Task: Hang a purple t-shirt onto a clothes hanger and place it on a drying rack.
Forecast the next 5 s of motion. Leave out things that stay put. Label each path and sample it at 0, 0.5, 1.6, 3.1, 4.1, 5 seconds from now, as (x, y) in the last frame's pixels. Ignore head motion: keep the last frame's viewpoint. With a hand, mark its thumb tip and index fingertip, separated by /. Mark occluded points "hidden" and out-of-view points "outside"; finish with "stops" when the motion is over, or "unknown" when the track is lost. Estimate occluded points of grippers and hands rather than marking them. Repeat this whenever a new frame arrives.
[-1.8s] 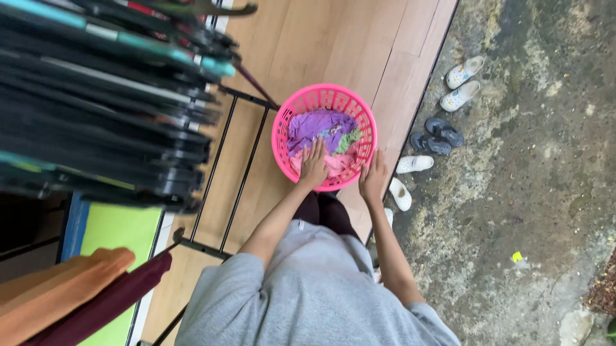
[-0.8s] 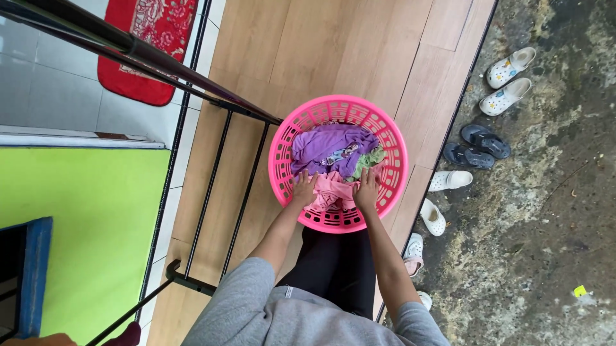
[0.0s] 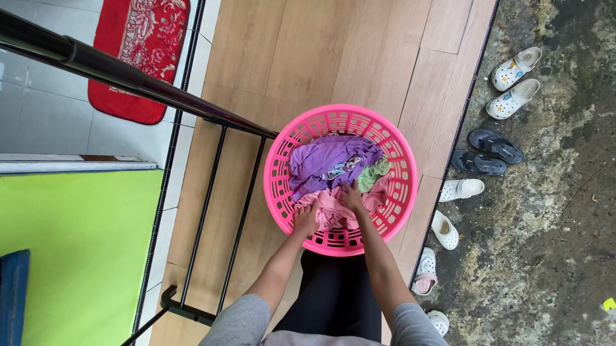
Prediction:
purple t-shirt: (329, 161) (331, 170) (318, 206) (325, 259) (218, 297) (212, 311)
left hand: (320, 223)/(316, 196) (324, 218)/(318, 194) (321, 229)/(327, 226) (184, 297)/(184, 287) outside outside
right hand: (341, 190)/(343, 178) (337, 206)/(336, 207) (359, 219)/(365, 196) (395, 315)/(431, 301) (160, 282)/(172, 267) (179, 258)/(176, 262)

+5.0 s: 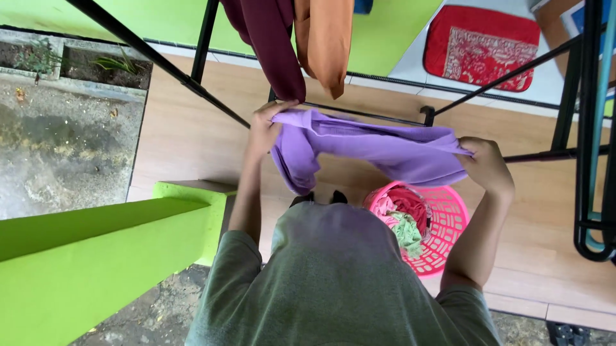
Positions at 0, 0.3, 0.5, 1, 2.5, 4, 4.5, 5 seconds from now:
purple t-shirt: (361, 146) (361, 127) (358, 164) (356, 144) (349, 125) (354, 99) (351, 118) (353, 137)
left hand: (292, 126)/(303, 112) (283, 94)/(285, 75) (309, 141)/(316, 133) (367, 161)/(358, 168) (274, 77)/(278, 48) (278, 38)/(276, 28) (276, 53)/(278, 45) (272, 72)/(271, 66)
right hand: (452, 157)/(447, 153) (457, 123)/(468, 107) (425, 169)/(411, 160) (388, 144)/(356, 156) (433, 132)/(441, 114) (473, 114)/(471, 107) (483, 99)/(468, 82) (453, 116)/(453, 120)

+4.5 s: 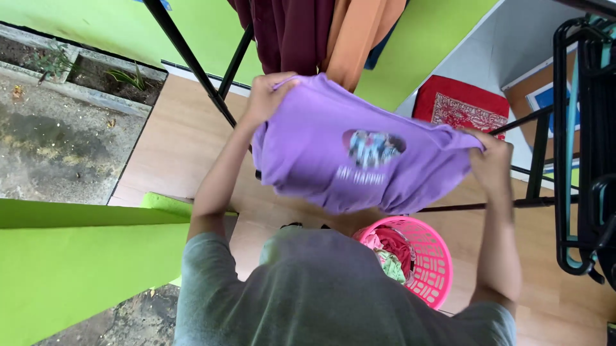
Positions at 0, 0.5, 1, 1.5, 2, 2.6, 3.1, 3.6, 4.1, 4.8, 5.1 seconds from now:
purple t-shirt: (356, 149) (356, 166) (367, 176) (364, 205) (361, 193) (349, 180) (321, 191) (324, 176) (323, 178) (315, 191) (313, 172)
black plastic hanger: hidden hidden hidden hidden (587, 157) (587, 157) (587, 157) (572, 149) (569, 135) (543, 117) (427, 130)
left hand: (297, 83)/(299, 77) (291, 98)/(290, 93) (323, 142)/(298, 129) (320, 167)/(312, 162) (315, 139)/(321, 130) (337, 162)/(351, 149) (315, 156)/(326, 142) (304, 155)/(313, 138) (309, 160)/(319, 143) (306, 163)/(316, 147) (310, 141)/(316, 126)
right hand: (472, 147)/(460, 131) (446, 158)/(445, 162) (410, 191)/(404, 172) (414, 199)/(404, 180) (426, 206)/(423, 189) (521, 226)/(528, 225) (562, 248)/(598, 260) (540, 244)/(564, 229) (523, 212)/(528, 181) (461, 182)/(490, 172) (404, 201)/(395, 209)

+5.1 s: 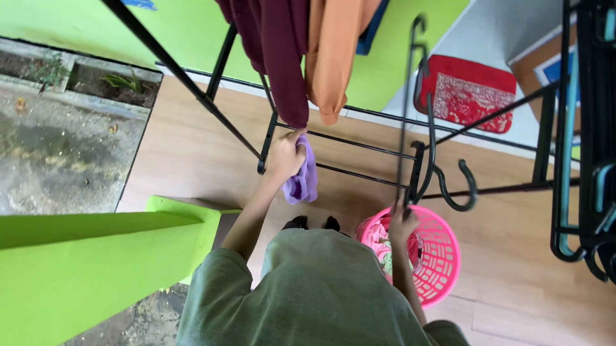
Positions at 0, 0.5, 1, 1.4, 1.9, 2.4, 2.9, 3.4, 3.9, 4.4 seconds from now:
purple t-shirt: (304, 175) (293, 152) (287, 164) (286, 159) (294, 154) (308, 153) (314, 163) (307, 161) (300, 155) (301, 167)
black plastic hanger: (420, 125) (348, 181) (322, 193) (322, 188) (335, 175) (340, 166) (349, 167) (347, 155) (354, 153) (370, 148)
left hand: (299, 144)/(304, 128) (287, 118)/(290, 97) (276, 113)/(284, 94) (274, 106)/(280, 89) (288, 115)/(304, 101) (310, 127)/(320, 110) (313, 120)/(325, 106) (315, 113)/(325, 98) (329, 110)/(324, 134) (335, 106)/(317, 123)
right hand: (400, 198)/(392, 206) (376, 234)/(375, 235) (368, 241)/(366, 235) (369, 243)/(365, 237) (362, 231)/(362, 234) (358, 228)/(359, 240) (400, 231)/(404, 236) (392, 217)/(396, 228) (411, 210)/(412, 222) (364, 186)/(358, 189)

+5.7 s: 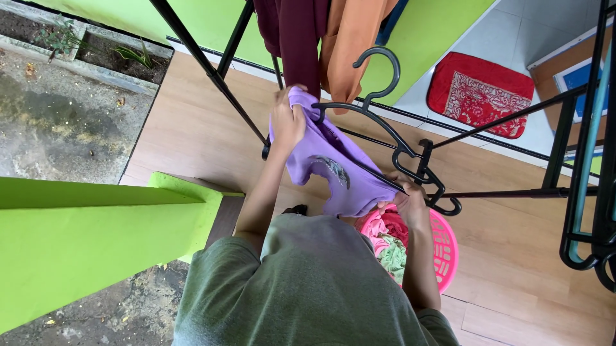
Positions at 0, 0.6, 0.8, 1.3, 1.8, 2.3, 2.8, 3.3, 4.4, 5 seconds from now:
purple t-shirt: (332, 168) (317, 162) (317, 165) (311, 167) (315, 166) (316, 161) (332, 162) (329, 146) (348, 163) (354, 171)
black plastic hanger: (364, 125) (320, 150) (324, 151) (308, 132) (299, 134) (313, 132) (333, 124) (335, 122) (378, 137) (402, 152)
left hand: (296, 100)/(305, 89) (288, 90)/(304, 83) (301, 99)/(317, 96) (281, 95)/(279, 108) (273, 103)/(283, 112) (305, 105)/(302, 104) (328, 101)/(321, 100) (325, 95)/(319, 98) (327, 122)/(304, 120) (323, 135)/(312, 120)
right hand: (403, 183)/(386, 179) (357, 191)/(350, 194) (358, 189)/(344, 194) (370, 204)/(375, 193) (389, 207)/(381, 200) (391, 211)/(385, 208) (390, 170)/(407, 150) (398, 165)/(399, 150) (411, 171)/(429, 142) (446, 135)/(446, 134)

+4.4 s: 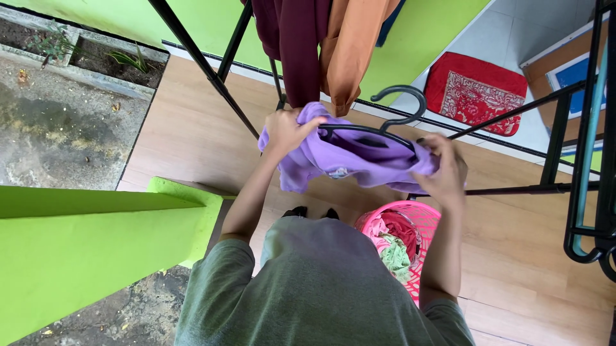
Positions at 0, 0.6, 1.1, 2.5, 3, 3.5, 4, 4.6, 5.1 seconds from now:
purple t-shirt: (348, 161) (355, 169) (384, 173) (372, 183) (337, 160) (343, 155) (365, 145) (366, 169) (363, 173)
black plastic hanger: (377, 135) (402, 150) (436, 161) (379, 159) (327, 128) (340, 117) (377, 97) (388, 137) (400, 140)
left hand: (326, 122)/(302, 120) (322, 134)/(311, 120) (307, 123)/(309, 115) (379, 166)/(366, 153) (343, 128)/(322, 131) (346, 111)/(325, 116) (387, 97)/(361, 96) (361, 131)/(356, 105) (337, 120)/(341, 114)
right hand: (411, 167)/(428, 139) (445, 131)/(445, 130) (505, 153)/(503, 146) (398, 144)/(399, 138) (432, 171)/(430, 161) (439, 166)/(447, 163) (480, 156)/(499, 140) (395, 142)/(396, 141) (407, 146)/(409, 148)

